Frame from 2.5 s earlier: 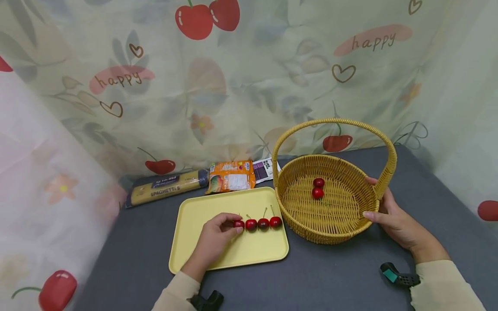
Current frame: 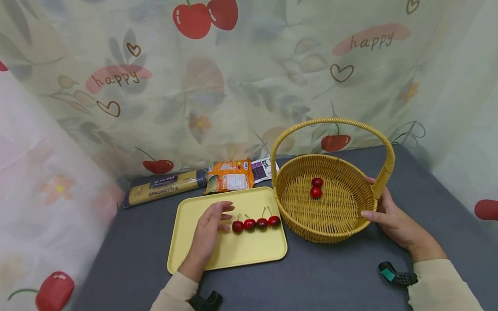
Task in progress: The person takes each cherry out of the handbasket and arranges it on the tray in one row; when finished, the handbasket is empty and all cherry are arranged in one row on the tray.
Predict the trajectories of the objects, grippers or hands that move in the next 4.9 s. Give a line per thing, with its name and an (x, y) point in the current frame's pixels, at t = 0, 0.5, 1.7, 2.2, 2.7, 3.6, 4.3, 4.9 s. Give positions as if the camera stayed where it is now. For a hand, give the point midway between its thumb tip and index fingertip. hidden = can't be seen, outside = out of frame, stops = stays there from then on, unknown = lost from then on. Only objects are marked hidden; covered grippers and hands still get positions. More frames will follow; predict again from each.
red cherry: (316, 193) (316, 193) (316, 193) (316, 193) (316, 193) (322, 199) (322, 182) (309, 185)
left hand: (227, 201) (241, 191) (305, 158) (311, 160) (315, 167) (324, 200) (327, 181) (313, 183)

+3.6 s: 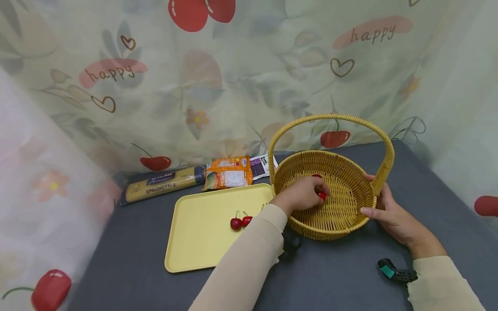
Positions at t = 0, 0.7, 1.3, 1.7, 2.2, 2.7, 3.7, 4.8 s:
red cherry: (321, 196) (322, 179) (309, 182) (296, 189) (263, 197) (235, 206) (222, 224) (224, 224)
left hand: (324, 197) (326, 179) (312, 181) (298, 187) (265, 192) (237, 202) (224, 217) (225, 217)

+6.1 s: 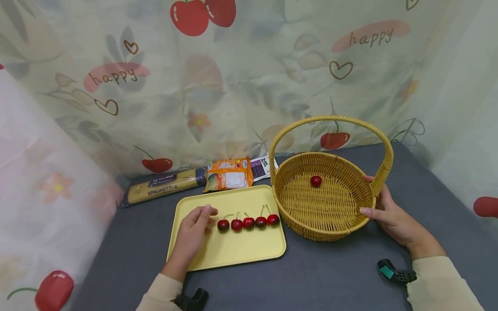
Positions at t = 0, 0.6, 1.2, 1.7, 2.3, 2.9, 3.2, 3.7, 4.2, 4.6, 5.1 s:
red cherry: (315, 181) (315, 181) (315, 181) (315, 181) (315, 181) (315, 181) (317, 184) (317, 183) (318, 173) (313, 171) (299, 181)
left hand: (215, 205) (222, 191) (265, 178) (305, 171) (320, 163) (326, 179) (320, 187) (318, 184) (320, 172) (317, 169) (303, 179)

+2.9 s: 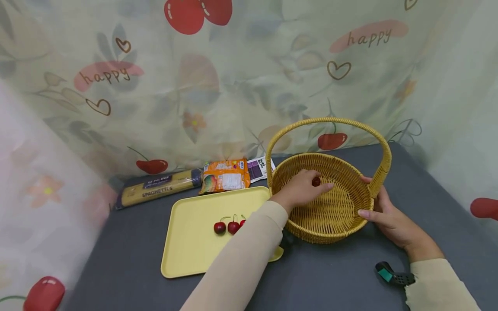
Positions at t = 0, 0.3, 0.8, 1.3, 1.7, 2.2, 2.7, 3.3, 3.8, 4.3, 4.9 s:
red cherry: (316, 181) (315, 185) (315, 184) (316, 174) (311, 172) (297, 183) (273, 192) (242, 208) (211, 215) (194, 222) (205, 228)
left hand: (324, 181) (318, 188) (316, 185) (318, 174) (315, 171) (301, 181) (279, 191) (249, 205) (218, 210) (201, 217) (210, 223)

